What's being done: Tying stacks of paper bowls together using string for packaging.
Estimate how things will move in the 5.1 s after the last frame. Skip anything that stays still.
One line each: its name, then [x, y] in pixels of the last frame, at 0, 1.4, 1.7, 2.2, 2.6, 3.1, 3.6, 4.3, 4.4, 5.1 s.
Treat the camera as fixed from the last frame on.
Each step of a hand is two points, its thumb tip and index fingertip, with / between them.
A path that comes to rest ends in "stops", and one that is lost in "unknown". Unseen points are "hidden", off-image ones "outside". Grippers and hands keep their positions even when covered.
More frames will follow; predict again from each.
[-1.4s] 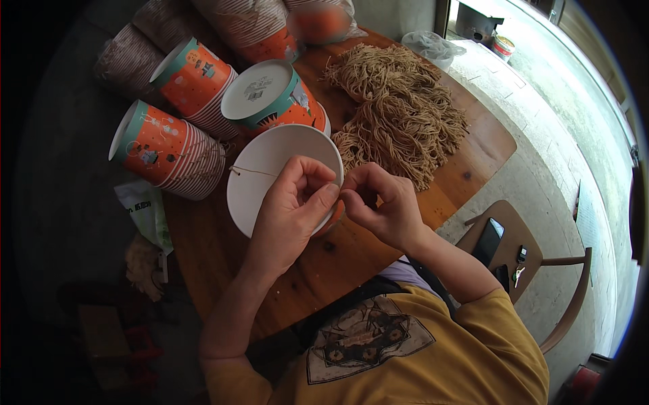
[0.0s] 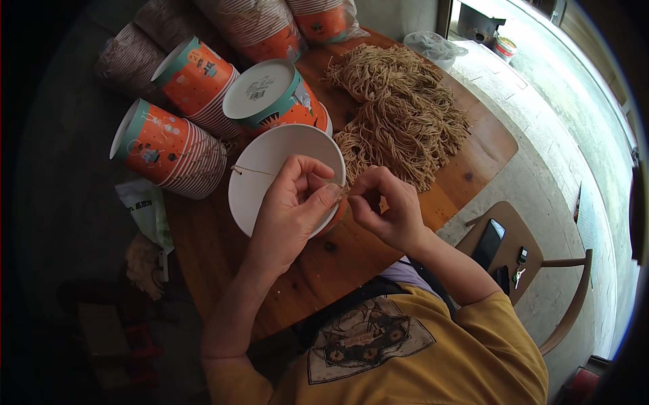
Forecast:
left hand: [337, 184]/[329, 175] [339, 188]/[331, 175] [338, 190]/[332, 172] [346, 206]/[343, 177] [341, 205]/[341, 178] [335, 191]/[332, 173] stops
right hand: [352, 200]/[358, 192] [351, 194]/[349, 188] [352, 187]/[353, 186] [352, 187]/[352, 191] [350, 187]/[348, 194] [354, 198]/[350, 196] [344, 202]/[346, 196] [345, 206]/[348, 193] stops

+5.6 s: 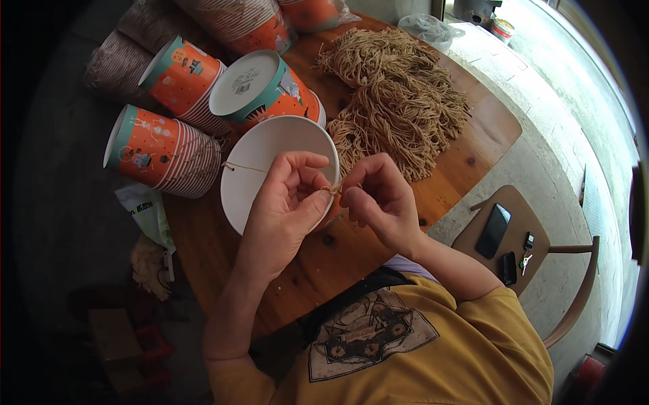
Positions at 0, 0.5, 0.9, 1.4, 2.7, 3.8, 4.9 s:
right hand: [349, 192]/[350, 178] [341, 186]/[340, 183] [337, 188]/[337, 185] [335, 191]/[336, 188] [341, 188]/[343, 183] [333, 195]/[334, 189] [342, 189]/[340, 192]

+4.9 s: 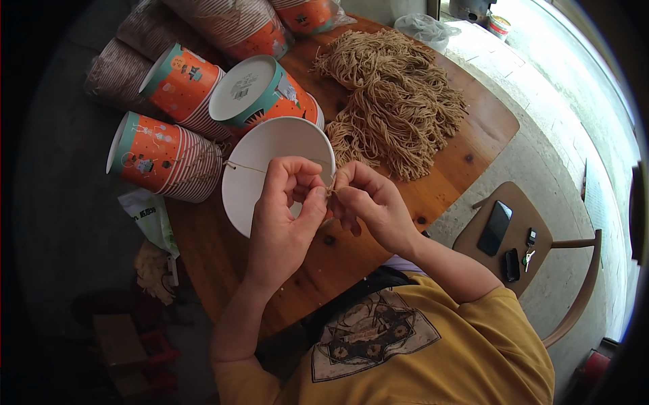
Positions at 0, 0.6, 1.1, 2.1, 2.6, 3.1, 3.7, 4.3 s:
left hand: [321, 191]/[314, 169] [323, 193]/[316, 171] [328, 199]/[328, 182] [317, 186]/[317, 188] [327, 187]/[323, 176] [327, 190]/[324, 182] [329, 184]/[327, 176] [323, 180]/[320, 170]
right hand: [341, 189]/[339, 192] [339, 187]/[338, 188] [347, 171]/[341, 180] [327, 192]/[332, 181] [344, 177]/[338, 177] [358, 182]/[355, 172] [341, 188]/[342, 177] [348, 190]/[354, 173]

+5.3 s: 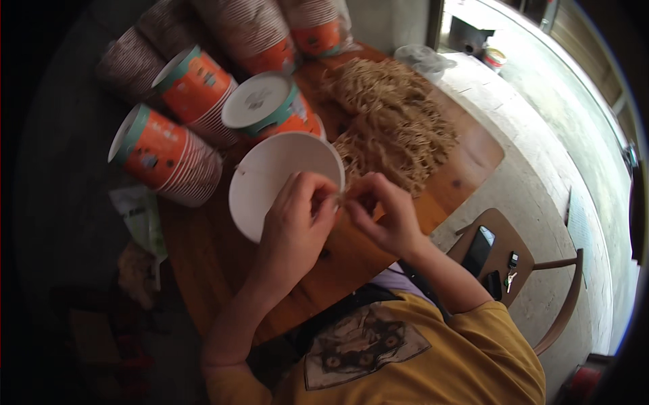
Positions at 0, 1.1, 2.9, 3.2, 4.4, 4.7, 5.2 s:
orange and teal paper bowl: [287, 189] [287, 189] [278, 192] [280, 204] [252, 226] [197, 222] [118, 136]
piece of tan string: [340, 198] [339, 198] [323, 219] [260, 178] [294, 209] hidden hidden
left hand: [330, 202]/[324, 192] [322, 201]/[324, 192] [305, 241]/[296, 233] [296, 256]/[288, 237] [236, 267]/[230, 261] [118, 224]/[124, 207] [78, 177]/[84, 150]
right hand: [344, 209]/[348, 194] [350, 211]/[354, 189] [363, 214]/[348, 203] [292, 283]/[284, 272] [332, 221]/[303, 178] [269, 279]/[203, 208] [108, 113]/[119, 93]

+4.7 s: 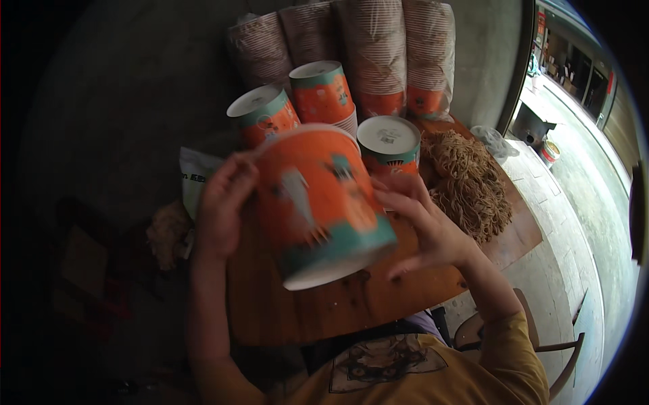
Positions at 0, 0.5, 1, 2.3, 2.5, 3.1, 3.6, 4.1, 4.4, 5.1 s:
orange and teal paper bowl: [319, 206] [248, 97] [266, 107] [269, 125] stops
orange and teal paper bowl: [389, 150] [389, 150] [387, 162] [387, 104] [396, 104] [359, 228] [380, 223] [399, 227] stops
piece of tan string: hidden hidden hidden hidden hidden hidden [410, 198] [439, 215] [446, 234] [443, 252]
left hand: [251, 167]/[260, 158] [198, 106]/[203, 89] [251, 86]/[236, 72] [370, 178]/[355, 159] [388, 158]/[384, 138] [350, 208]/[346, 218] [402, 223]/[399, 191] [431, 223]/[433, 231] [416, 254]/[412, 264] [436, 254]/[425, 251]
right hand: [384, 269]/[376, 192] [267, 72]/[272, 62] [371, 165]/[370, 118] [376, 101]/[381, 76] [437, 84]/[430, 67] [439, 205]/[438, 202] [415, 216]/[414, 213] [456, 213]/[454, 213] [481, 216]/[483, 210] [449, 259]/[446, 258]

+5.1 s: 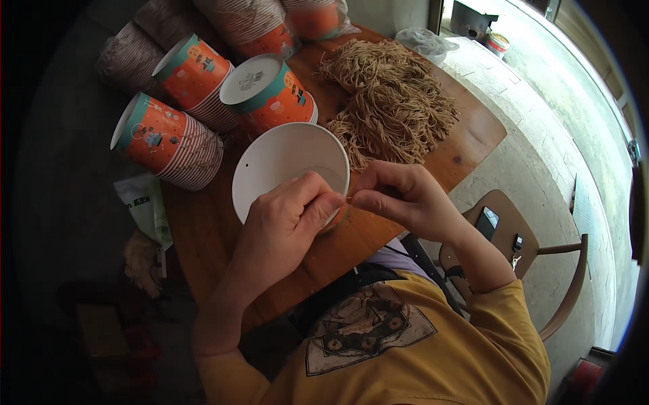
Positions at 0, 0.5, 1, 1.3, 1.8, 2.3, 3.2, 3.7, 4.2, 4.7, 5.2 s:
orange and teal paper bowl: [292, 179] [284, 182] [269, 183] [268, 186] [280, 186] [274, 197] stops
piece of tan string: [348, 197] [335, 190] [387, 191] [387, 194] [394, 185] [302, 194] [301, 183] [298, 179] [297, 174] [333, 172] [340, 164]
left hand: [337, 203]/[323, 203] [280, 210]/[284, 178] [275, 213]/[278, 181] [282, 216]/[286, 184] [305, 206]/[316, 201] [291, 190]/[288, 189] [305, 187]/[308, 177] [327, 189]/[331, 182] [327, 176]/[329, 172] [333, 181]/[338, 181] [337, 172]/[342, 170]
right hand: [357, 206]/[359, 202] [342, 197]/[348, 191] [303, 206]/[313, 198] [303, 209]/[314, 199] [318, 210]/[329, 194] [334, 202]/[337, 179] [305, 183]/[308, 170] [304, 177]/[302, 164] [298, 171]/[296, 159] [299, 153]/[298, 143] [355, 181]/[353, 170]

